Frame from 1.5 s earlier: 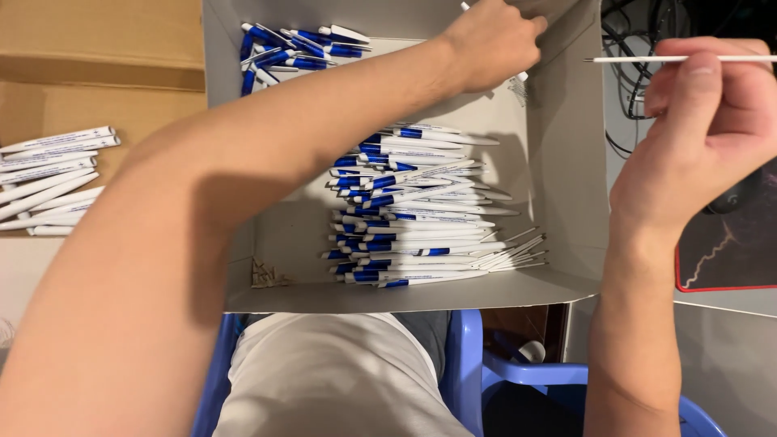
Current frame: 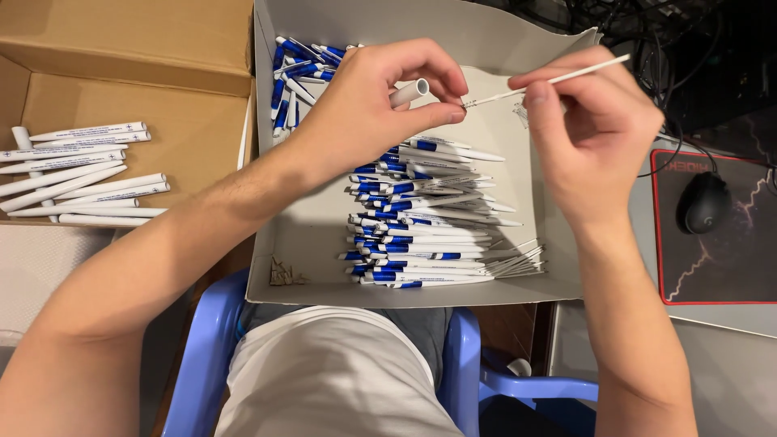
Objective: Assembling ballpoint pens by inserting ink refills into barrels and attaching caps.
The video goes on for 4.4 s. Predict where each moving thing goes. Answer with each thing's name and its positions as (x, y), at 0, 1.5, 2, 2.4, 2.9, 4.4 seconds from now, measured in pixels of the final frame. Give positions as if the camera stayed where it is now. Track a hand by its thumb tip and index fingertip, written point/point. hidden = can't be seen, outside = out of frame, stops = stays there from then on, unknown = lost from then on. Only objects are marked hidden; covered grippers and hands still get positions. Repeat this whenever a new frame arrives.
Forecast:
white printed pen barrel: (404, 95) (420, 146) (417, 154) (408, 132) (388, 135) (389, 115)
thin white ink refill: (549, 81) (512, 120) hidden hidden hidden hidden
small metal spring: (469, 104) (449, 138) hidden hidden hidden hidden
left hand: (465, 112)/(460, 101) (424, 151)/(432, 165) (423, 159)/(430, 170) (409, 139)/(436, 125) (402, 136)/(413, 115) (405, 145)/(391, 126)
right hand: (535, 75)/(516, 85) (460, 133)/(458, 135) (445, 148)/(443, 128) (478, 113)/(468, 91) (479, 112)/(478, 101) (442, 132)/(442, 132)

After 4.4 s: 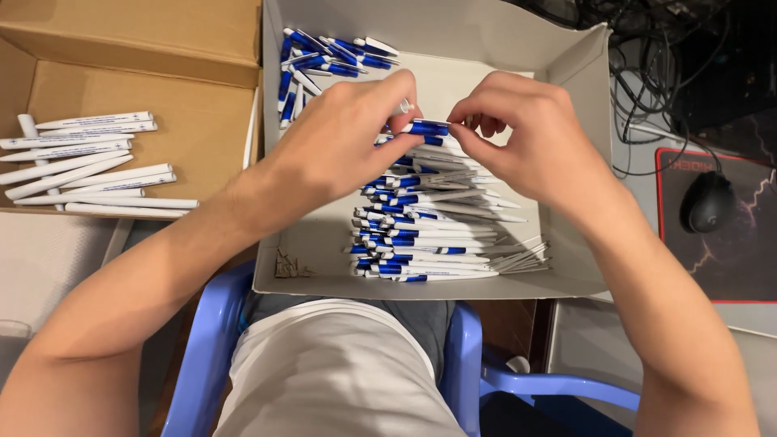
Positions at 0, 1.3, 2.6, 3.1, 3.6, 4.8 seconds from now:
white printed pen barrel: (398, 109) (392, 124) (416, 116) (398, 134) (397, 144) (410, 146)
blue pen cap with white clip: (425, 127) (442, 124) (498, 115) (471, 133) (462, 141) (462, 144)
left hand: (414, 140)/(400, 120) (432, 134)/(397, 148) (427, 132)/(446, 120) (429, 137)/(434, 129) (433, 149)/(438, 140) (438, 149)/(439, 142)
right hand: (451, 127)/(451, 127) (475, 121)/(471, 115) (498, 112)/(486, 76) (463, 140)/(464, 124) (451, 146)/(449, 131) (471, 125)/(472, 176)

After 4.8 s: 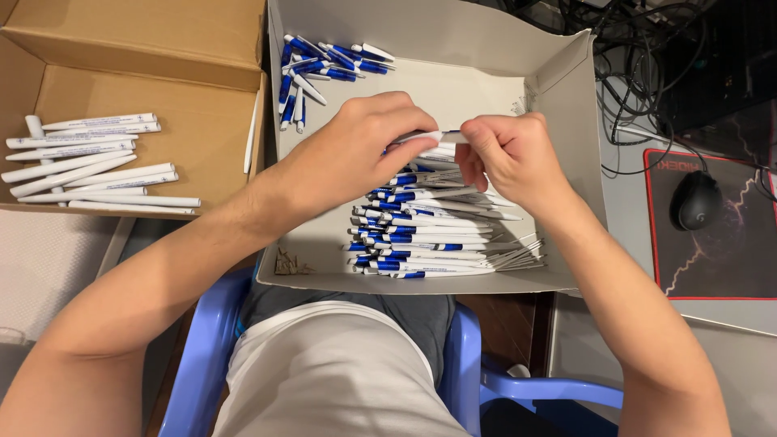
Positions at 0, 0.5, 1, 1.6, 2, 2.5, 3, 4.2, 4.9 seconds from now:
white printed pen barrel: (407, 140) (405, 127) (399, 119) (409, 120) (408, 119) (413, 124) (419, 128) (495, 150) (472, 170)
blue pen cap with white clip: (456, 137) (462, 123) (464, 113) (463, 121) (466, 119) (466, 127) (471, 129) (527, 60) (425, 154)
left hand: (434, 141)/(435, 135) (417, 135)/(438, 97) (419, 127)/(429, 113) (421, 125)/(425, 120) (421, 126)/(426, 118) (423, 130)/(428, 121) (427, 135)/(432, 128) (365, 113)/(359, 116) (284, 192)/(292, 214)
right hand: (465, 120)/(467, 169) (468, 119)/(466, 144) (472, 117)/(471, 113) (479, 114)/(477, 131) (481, 116)/(479, 130) (486, 109)/(482, 156) (486, 111)/(482, 165) (522, 57)/(514, 36) (430, 177)/(408, 135)

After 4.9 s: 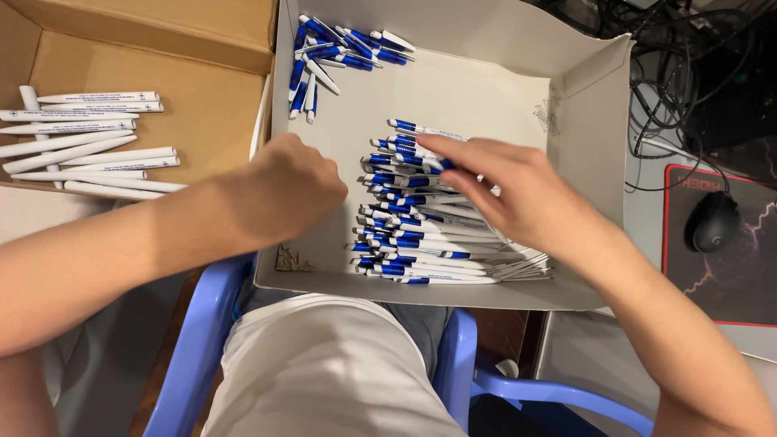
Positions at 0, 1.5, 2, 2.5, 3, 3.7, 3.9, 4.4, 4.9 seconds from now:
thin white ink refill: hidden hidden hidden hidden hidden (565, 206) (602, 180) (632, 156) (531, 99)
left hand: (287, 184)/(294, 208) (287, 179)/(296, 191) (291, 168)/(304, 185) (289, 162)/(296, 191) (273, 169)/(295, 193) (286, 169)/(305, 194) (282, 164)/(303, 190) (391, 133)/(394, 143) (304, 128)/(308, 167)
right hand: (442, 186)/(423, 140) (528, 257)/(528, 252) (542, 258)/(537, 251) (549, 260)/(551, 259) (584, 257)/(567, 258) (613, 208)/(605, 204) (615, 194)/(608, 201) (568, 162)/(552, 165) (546, 121)/(549, 116)

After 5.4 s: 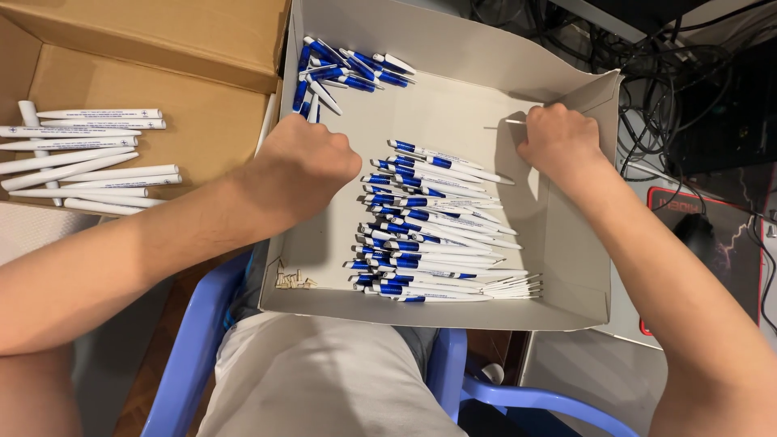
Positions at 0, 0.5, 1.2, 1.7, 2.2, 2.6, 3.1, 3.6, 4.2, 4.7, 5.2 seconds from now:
thin white ink refill: (516, 121) (565, 96) (556, 133) (567, 139) (574, 129) (565, 132) (558, 150) (500, 174) (494, 174) (461, 178) (475, 163)
small metal spring: hidden hidden (496, 122) (495, 128) (471, 125) (435, 123) (431, 138) (434, 153) (438, 160) (457, 179) (455, 156)
left hand: (314, 154)/(316, 185) (361, 132)/(342, 152) (466, 150)/(468, 114) (487, 143)/(487, 138) (468, 128)/(474, 131) (424, 118)/(438, 125) (421, 140)/(425, 146) (425, 151)/(426, 161) (428, 158)/(427, 167) (424, 164)/(429, 183) (285, 43)/(284, 24)
right hand: (536, 139)/(545, 130) (556, 108)/(563, 110) (504, 131)/(505, 126) (505, 132)/(506, 132) (527, 113)/(525, 119) (544, 113)/(558, 139) (543, 141)/(532, 141) (499, 176)/(482, 168) (484, 174)/(469, 166) (469, 175)/(463, 189) (481, 163)/(474, 173)

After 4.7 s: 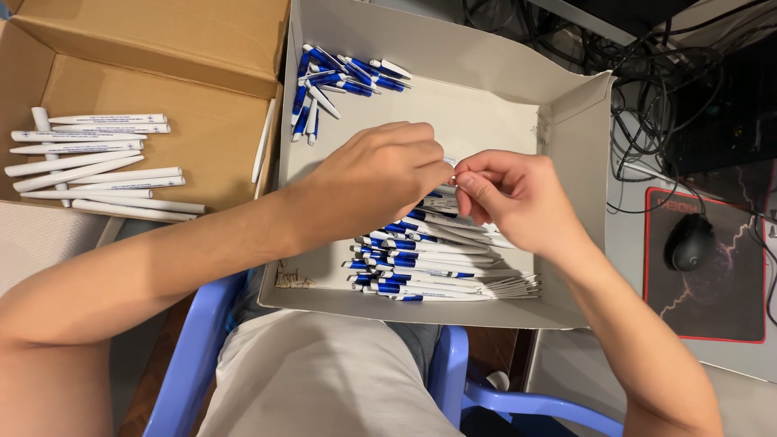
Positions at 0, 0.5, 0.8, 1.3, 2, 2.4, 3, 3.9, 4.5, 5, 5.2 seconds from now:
thin white ink refill: (454, 180) (466, 165) (472, 168) (478, 168) (515, 164) (483, 169) hidden hidden hidden hidden hidden
white printed pen barrel: (107, 119) (107, 119) (107, 119) (120, 122) (415, 167) (426, 175) (441, 149) (427, 131) (417, 132) (396, 117) (386, 105)
small metal spring: (449, 181) (447, 158) (442, 155) (442, 156) (468, 161) (462, 170) hidden hidden hidden hidden hidden
left hand: (416, 167)/(421, 185) (281, 52)/(280, 35) (129, 89)/(131, 81) (126, 122)/(136, 115) (402, 171)/(419, 154) (416, 174)/(437, 164) (427, 158)/(462, 119) (400, 142)/(435, 112) (397, 140)/(423, 121) (380, 131)/(414, 90) (387, 120)/(404, 85)
right hand: (461, 177)/(456, 191) (472, 165)/(466, 175) (468, 164)/(463, 170) (470, 165)/(464, 171) (504, 162)/(500, 165) (493, 170)/(488, 172) (529, 195)/(525, 199) (516, 219)/(515, 224) (532, 181)/(529, 182) (480, 148)/(478, 147) (427, 164)/(424, 162)

